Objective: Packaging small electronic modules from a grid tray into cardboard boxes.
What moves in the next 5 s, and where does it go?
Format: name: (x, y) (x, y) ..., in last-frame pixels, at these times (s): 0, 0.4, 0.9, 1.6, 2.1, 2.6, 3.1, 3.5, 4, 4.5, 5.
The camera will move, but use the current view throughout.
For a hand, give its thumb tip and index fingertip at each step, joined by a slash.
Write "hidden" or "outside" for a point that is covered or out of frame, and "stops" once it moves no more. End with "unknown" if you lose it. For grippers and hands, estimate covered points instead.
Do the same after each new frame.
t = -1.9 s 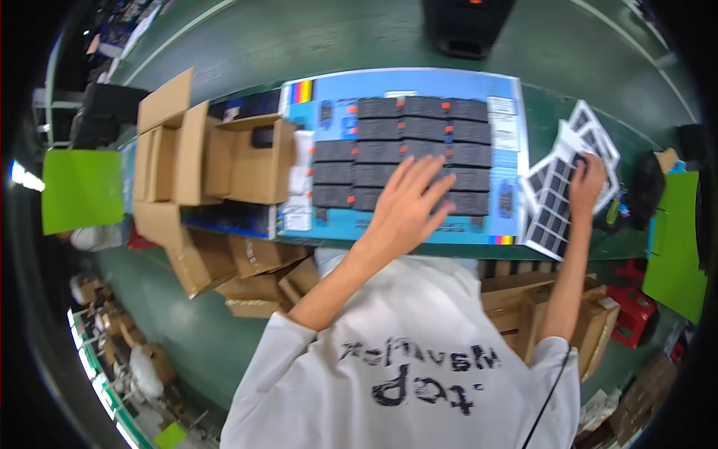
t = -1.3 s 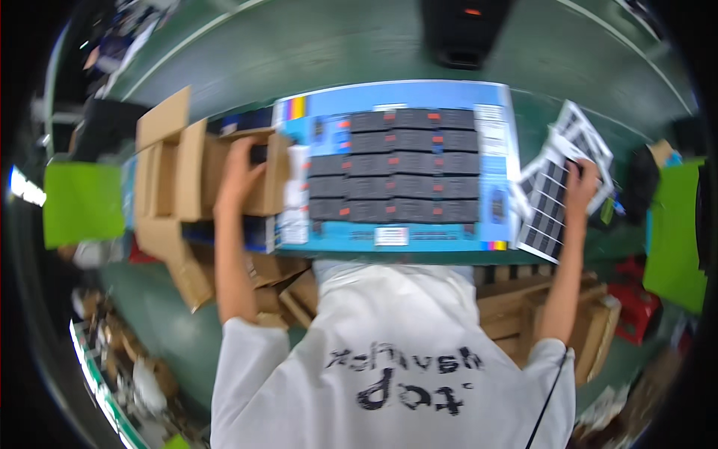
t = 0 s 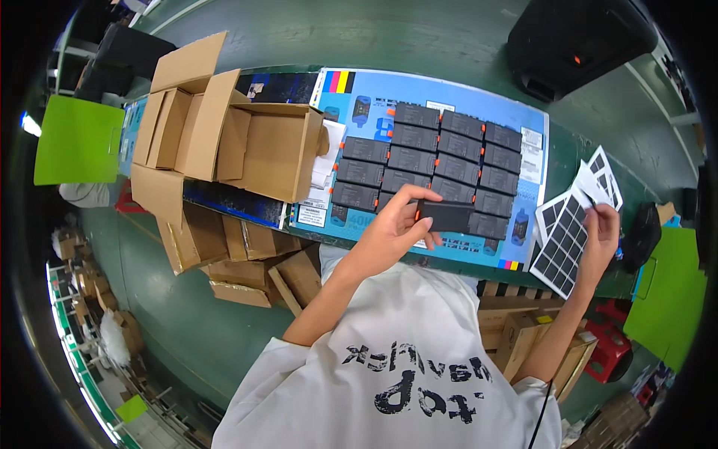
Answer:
black battery module with orange tab: (447, 216) (465, 225) (459, 232) (454, 233) (454, 231) (454, 230) (466, 229) (544, 167) (535, 147) stops
black label sticker: (590, 216) (471, 245) (465, 238) (461, 238) (460, 236) (460, 233) (466, 237) hidden hidden hidden hidden
left hand: (429, 222)/(436, 199) (446, 231)/(457, 208) (446, 238)/(456, 214) (442, 239)/(453, 215) (443, 239)/(454, 215) (447, 240)/(454, 215) (455, 241)/(456, 215) outside outside outside outside
right hand: (590, 214)/(594, 210) (486, 245)/(496, 221) (477, 238)/(495, 215) (473, 240)/(492, 215) unknown

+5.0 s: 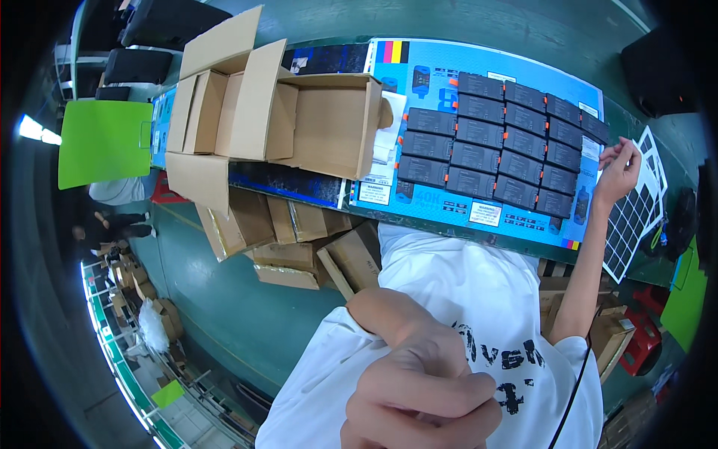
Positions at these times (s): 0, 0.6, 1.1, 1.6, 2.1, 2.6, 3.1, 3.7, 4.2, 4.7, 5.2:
small cardboard box of modules: (205, 112) (205, 112) (205, 112) (205, 112) (197, 106) (194, 110) (171, 78) (467, 160) (509, 256) (498, 297) (465, 297)
left hand: outside (387, 244)/(387, 239) (199, 137)/(194, 137) (221, 130)/(188, 116) (195, 135)/(162, 129) (268, 228)/(276, 228) (316, 128)/(293, 116) (340, 178)/(378, 145) (505, 209)/(513, 162) (507, 247)/(515, 212) (408, 182)/(427, 181)
right hand: (627, 142)/(619, 137) (349, 136)/(373, 118) (367, 125)/(381, 131) (213, 117)/(229, 128) (176, 130)/(205, 129) (177, 118)/(198, 119) (183, 71)/(219, 68) (539, 223)/(513, 179) (558, 282)/(544, 229) (547, 266)/(538, 226) (561, 263)/(515, 224)

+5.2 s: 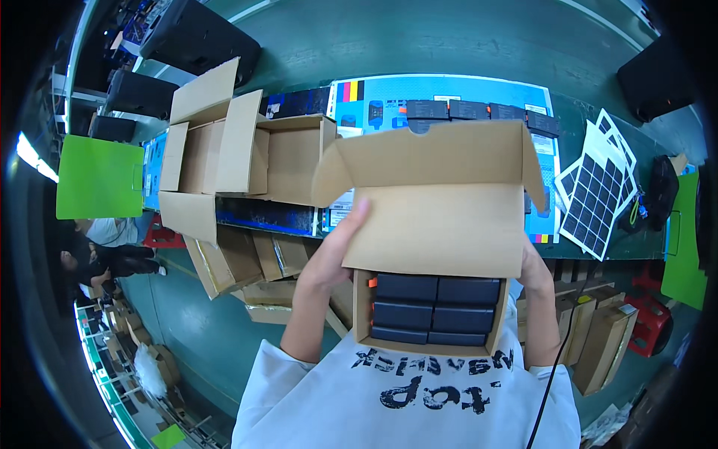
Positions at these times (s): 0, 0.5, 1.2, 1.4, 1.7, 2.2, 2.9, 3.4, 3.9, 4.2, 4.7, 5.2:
small cardboard box of modules: (432, 297) (412, 293) (403, 294) (403, 294) (406, 293) (408, 278) (318, 171) (262, 151) (281, 151) stops
left hand: (361, 197)/(385, 199) (313, 262)/(326, 214) (311, 256)/(331, 235) (303, 262)/(328, 254) (331, 271)/(341, 255) (338, 250)/(347, 239) (266, 153)/(264, 151) (211, 179)/(219, 170) (235, 171)/(236, 166) (243, 159)/(240, 148) (290, 157)/(295, 131) (293, 157)/(292, 135)
right hand: (520, 248)/(476, 227) (482, 236)/(459, 240) (471, 241)/(461, 220) (472, 240)/(460, 230) (463, 266)/(464, 224) (452, 260)/(465, 214) (346, 143)/(372, 127) (291, 128)/(324, 113) (306, 121)/(331, 106) (308, 129)/(331, 101) (334, 426)/(347, 404) (486, 254)/(490, 276)

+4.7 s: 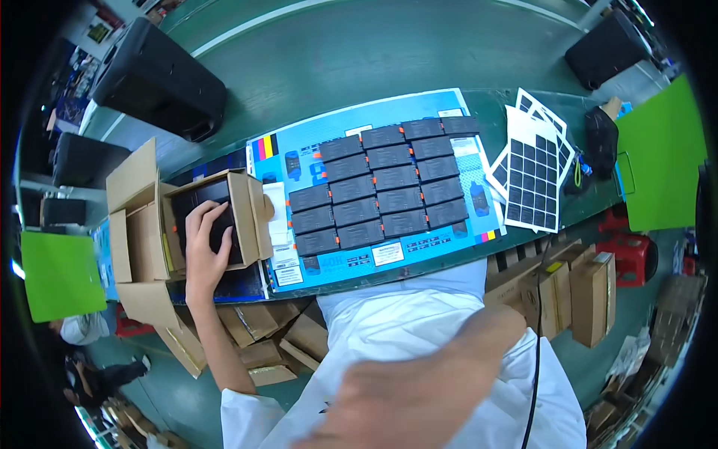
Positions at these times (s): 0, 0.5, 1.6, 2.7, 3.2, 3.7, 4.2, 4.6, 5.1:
black battery module with orange tab: hidden (220, 224) (215, 231) (420, 259) (441, 258) (435, 260) (430, 259) stops
left hand: (226, 232)/(223, 206) (229, 231)/(221, 210) (227, 226)/(215, 214) (403, 237)/(429, 240) (437, 257)/(439, 245) (430, 255)/(435, 246) (424, 257)/(431, 249) (422, 254)/(428, 247) (418, 258)/(424, 251)
right hand: outside/(342, 447) (439, 266)/(450, 284) (543, 146)/(546, 134) (542, 142)/(545, 129) (545, 144)/(551, 139) (544, 141)/(548, 130) (546, 143)/(550, 139) (549, 144)/(552, 141) (545, 145)/(548, 147)

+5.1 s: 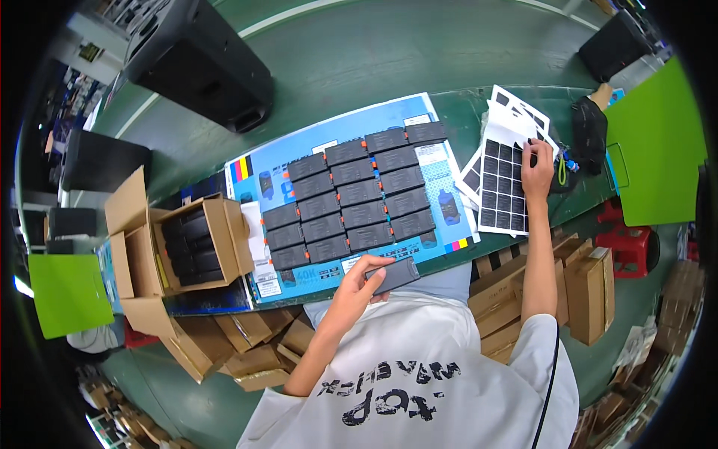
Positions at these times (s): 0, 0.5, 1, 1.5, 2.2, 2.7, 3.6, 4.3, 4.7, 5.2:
black battery module with orange tab: (393, 275) (399, 284) (384, 284) (359, 266) (364, 268) (369, 266) (378, 248) (440, 154) stops
black label sticker: (533, 157) (452, 217) (394, 246) (377, 277) (365, 270) (368, 269) (379, 255) hidden hidden hidden
left hand: (383, 271)/(391, 263) (405, 248)/(401, 237) (381, 244)/(381, 244) (308, 245)/(353, 250) (317, 251)/(357, 255) (334, 246)/(362, 251) (374, 261)/(370, 233) (263, 231)/(266, 208) (262, 226)/(269, 205) (264, 217)/(261, 215)
right hand: (527, 146)/(531, 149) (478, 206)/(470, 212) (405, 258)/(411, 241) (392, 283)/(397, 286) (377, 277)/(381, 280) (381, 277)/(385, 278) (398, 247)/(390, 237) (456, 149)/(457, 147) (472, 160)/(472, 160) (498, 187)/(488, 188)

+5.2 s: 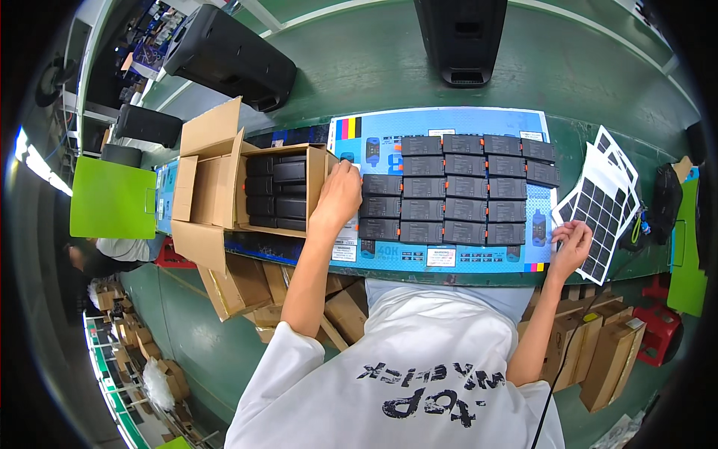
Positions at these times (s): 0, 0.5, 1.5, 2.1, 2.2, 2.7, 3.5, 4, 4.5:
black battery module with orange tab: (381, 184) (359, 168) (519, 46) (543, 45) (549, 48) (566, 30) stops
black battery module with orange tab: hidden hidden hidden hidden hidden hidden (289, 188) (293, 186) (352, 242)
left hand: (357, 181)/(355, 179) (341, 175)/(337, 168) (490, 65)/(493, 68) (508, 61)/(511, 64) (511, 63)/(513, 66) (518, 58)/(515, 49) (321, 230)/(319, 214) (299, 194)/(299, 166) (338, 224)/(353, 227)
right hand: (582, 223)/(573, 222) (576, 223)/(566, 223) (571, 223)/(563, 225) (569, 227)/(561, 229) (568, 227)/(561, 230) (607, 215)/(603, 211) (621, 200)/(626, 191) stops

